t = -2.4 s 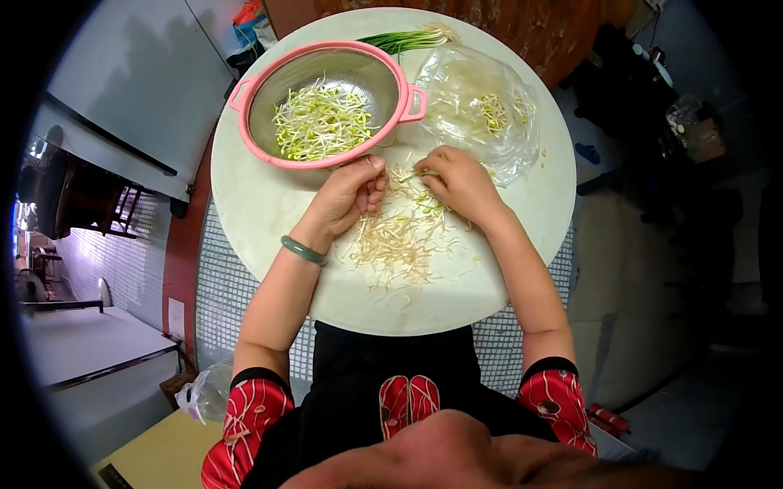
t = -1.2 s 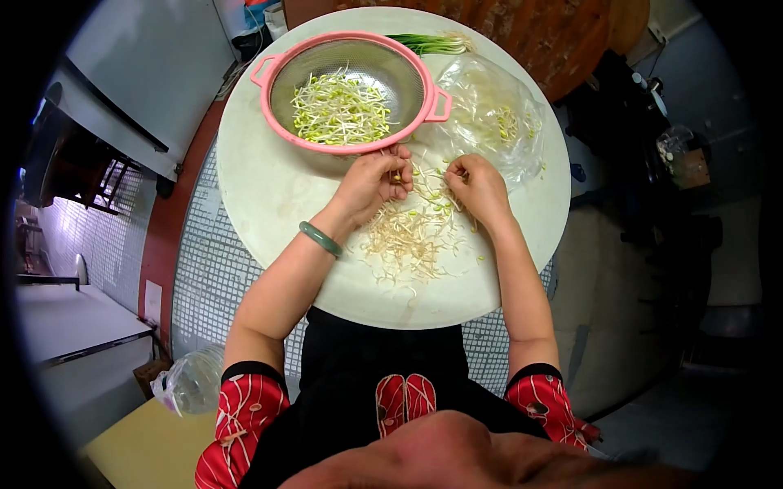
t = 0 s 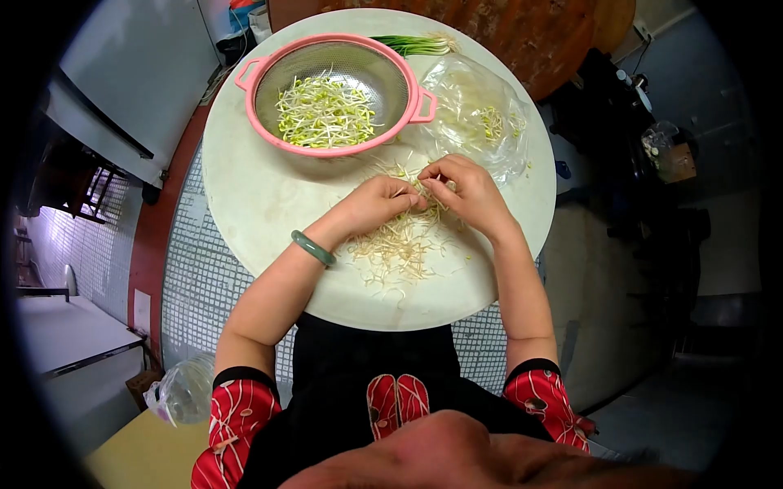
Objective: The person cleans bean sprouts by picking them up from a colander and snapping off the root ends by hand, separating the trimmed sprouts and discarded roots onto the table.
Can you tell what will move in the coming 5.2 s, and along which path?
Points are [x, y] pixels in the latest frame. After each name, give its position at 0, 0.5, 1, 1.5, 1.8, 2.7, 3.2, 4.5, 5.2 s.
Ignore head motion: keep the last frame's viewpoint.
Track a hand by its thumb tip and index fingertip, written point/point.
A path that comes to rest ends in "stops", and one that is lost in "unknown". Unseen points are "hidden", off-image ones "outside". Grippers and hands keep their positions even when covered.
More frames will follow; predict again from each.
bean sprout: [416, 186] [374, 186] [384, 165] [394, 161] [395, 160] [393, 170] [393, 173] hidden hidden
bean sprout: hidden hidden hidden hidden hidden hidden hidden [403, 213] [424, 193]
left hand: [418, 200]/[423, 206] [387, 157]/[395, 171] [397, 170]/[393, 175] [412, 185]/[412, 172] [414, 185]/[416, 178] [413, 184]/[413, 188] [412, 184]/[409, 186] [351, 109]/[344, 95] [417, 194]/[411, 190]
right hand: [430, 183]/[430, 177] [431, 209]/[433, 203] [429, 198]/[434, 191] [421, 192]/[424, 187] [418, 190]/[418, 189] [433, 183]/[434, 177] [430, 186]/[430, 180] [415, 214]/[417, 208] [432, 200]/[433, 193]

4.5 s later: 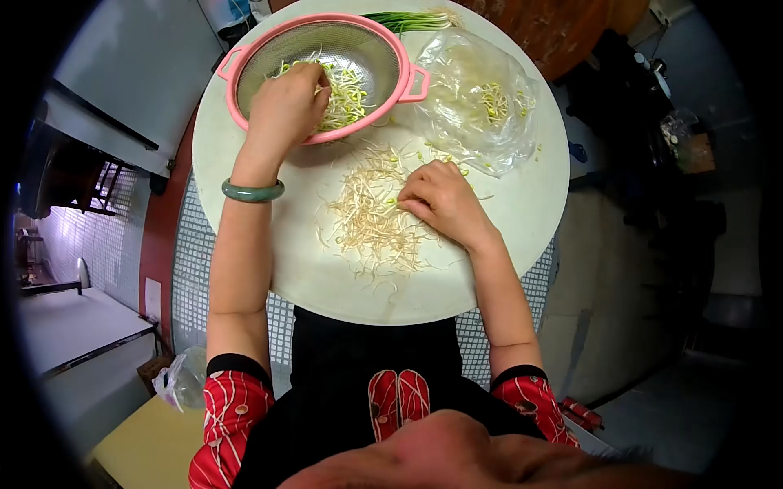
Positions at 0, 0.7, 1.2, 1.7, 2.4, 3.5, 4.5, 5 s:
bean sprout: [391, 202] [413, 180] [413, 180] [405, 175] hidden hidden hidden hidden
left hand: [330, 92]/[323, 77] [404, 182]/[398, 177] [406, 173]/[406, 173] [393, 162]/[401, 163] [396, 194]/[396, 185] [400, 181]/[397, 176] [413, 185]/[412, 181] [412, 177]/[414, 180]
right hand: [406, 203]/[407, 196] [423, 187]/[425, 179] [425, 186]/[426, 181] [415, 205]/[419, 202] [409, 209]/[410, 203] [433, 181]/[432, 177] [427, 170]/[425, 156] [420, 176]/[424, 161]

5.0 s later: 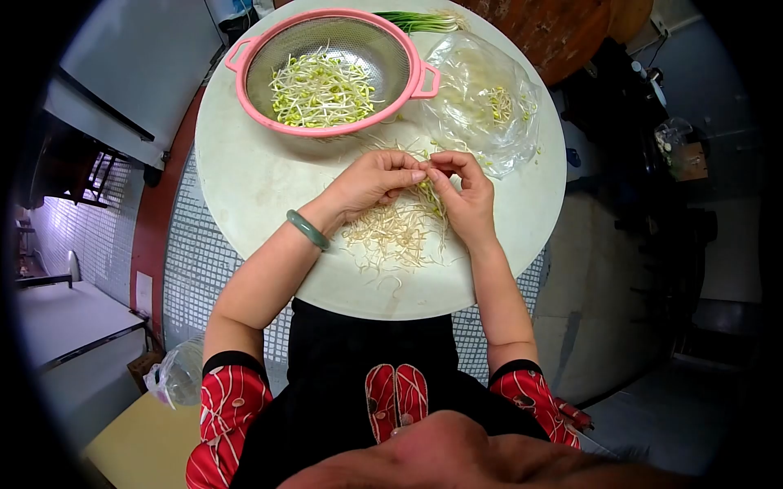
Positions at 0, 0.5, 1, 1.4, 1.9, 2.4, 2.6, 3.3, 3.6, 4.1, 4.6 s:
bean sprout: [427, 178] [388, 166] hidden hidden hidden hidden hidden hidden hidden hidden hidden
bean sprout: hidden hidden [430, 205] [440, 198] [430, 178] [446, 173] [441, 166] [432, 178] [428, 178] [412, 190] [414, 185]
left hand: [423, 173]/[423, 177] [380, 143]/[388, 144] [403, 151]/[408, 156] [418, 172]/[421, 170] [424, 185]/[422, 187] [416, 168]/[417, 176] [417, 167]/[418, 175] [422, 177]/[420, 185] [424, 182]/[420, 191] [419, 180]/[418, 191] [419, 176]/[428, 189]
right hand: [431, 173]/[434, 158] [412, 232]/[411, 224] [440, 212]/[448, 204] [449, 192]/[451, 187] [442, 170]/[440, 164] [457, 168]/[451, 159] [457, 171]/[445, 165] [444, 180]/[448, 175] [452, 173]/[452, 162] [439, 187]/[440, 176] [445, 184]/[442, 177]

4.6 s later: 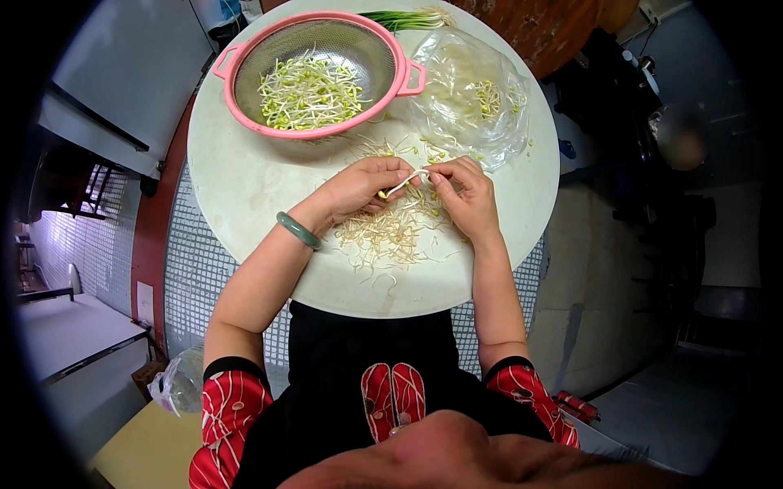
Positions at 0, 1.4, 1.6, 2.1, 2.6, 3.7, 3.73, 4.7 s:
left hand: [407, 173]/[417, 185] [411, 175]/[409, 183] [409, 173]/[409, 182] [405, 164]/[402, 173] [404, 174]/[397, 178] [339, 92]/[349, 81] [339, 94]/[349, 83] [379, 135]/[391, 128]
right hand: [434, 179]/[431, 172] [432, 177]/[436, 170] [439, 172]/[440, 166] [457, 168]/[461, 162] [466, 171]/[472, 167] [400, 158]/[402, 151] [400, 158]/[402, 151] [389, 151]/[391, 142]

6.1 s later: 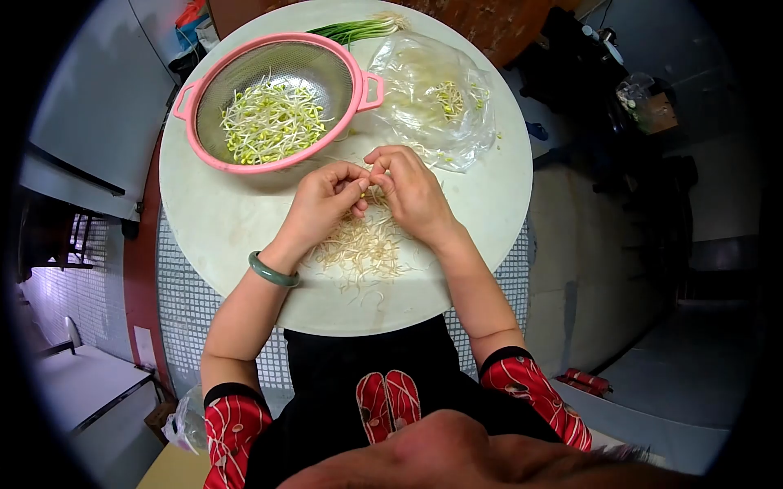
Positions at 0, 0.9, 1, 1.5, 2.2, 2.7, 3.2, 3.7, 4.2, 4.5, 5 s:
bean sprout: hidden [417, 173] [409, 161] [384, 185] hidden hidden hidden hidden hidden hidden hidden
left hand: [366, 180]/[371, 181] [333, 168]/[346, 150] [358, 184]/[368, 165] [369, 189]/[376, 177] [359, 185]/[352, 181] [376, 206]/[370, 200] [372, 197]/[370, 192] [380, 192]/[379, 188] [371, 189]/[376, 186] [374, 191]/[373, 189] [377, 191]/[377, 189]
right hand: [376, 179]/[382, 170] [434, 170]/[433, 165] [431, 171]/[432, 164] [399, 186]/[402, 179] [397, 166]/[397, 165] [415, 136]/[417, 135] [443, 143]/[444, 144] [394, 171]/[391, 167] [403, 169]/[405, 164] [401, 171]/[401, 167] [392, 179]/[393, 172]

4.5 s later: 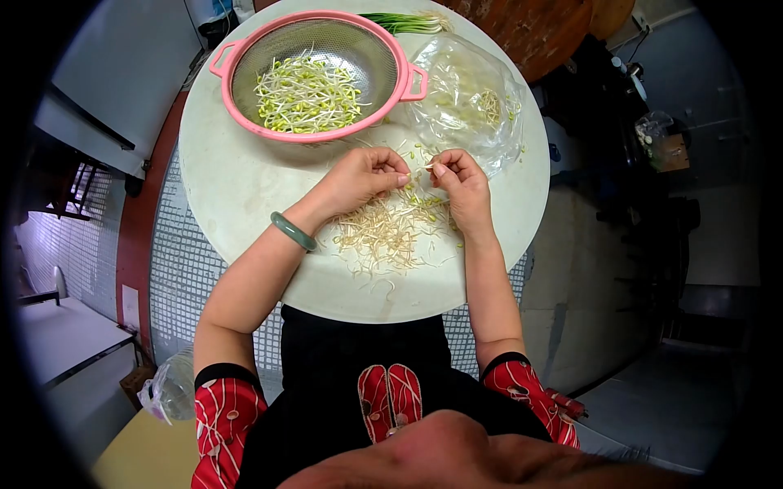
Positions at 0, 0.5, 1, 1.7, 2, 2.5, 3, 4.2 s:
bean sprout: [429, 166] [415, 173] [411, 178] hidden hidden hidden hidden hidden
bean sprout: hidden hidden hidden hidden [431, 165] [413, 173] [391, 159] hidden
left hand: [405, 181]/[404, 179] [409, 181]/[408, 179] [397, 183]/[397, 172] [386, 172]/[394, 168] [391, 161]/[404, 161] [403, 174]/[401, 169] [379, 143]/[384, 154] [407, 174]/[407, 167]
right hand: [435, 166]/[435, 162] [424, 172]/[426, 166] [425, 184]/[428, 177] [407, 241]/[410, 235] [441, 171]/[443, 166] [426, 179]/[431, 173] [416, 172]/[419, 166] [405, 168]/[402, 171]

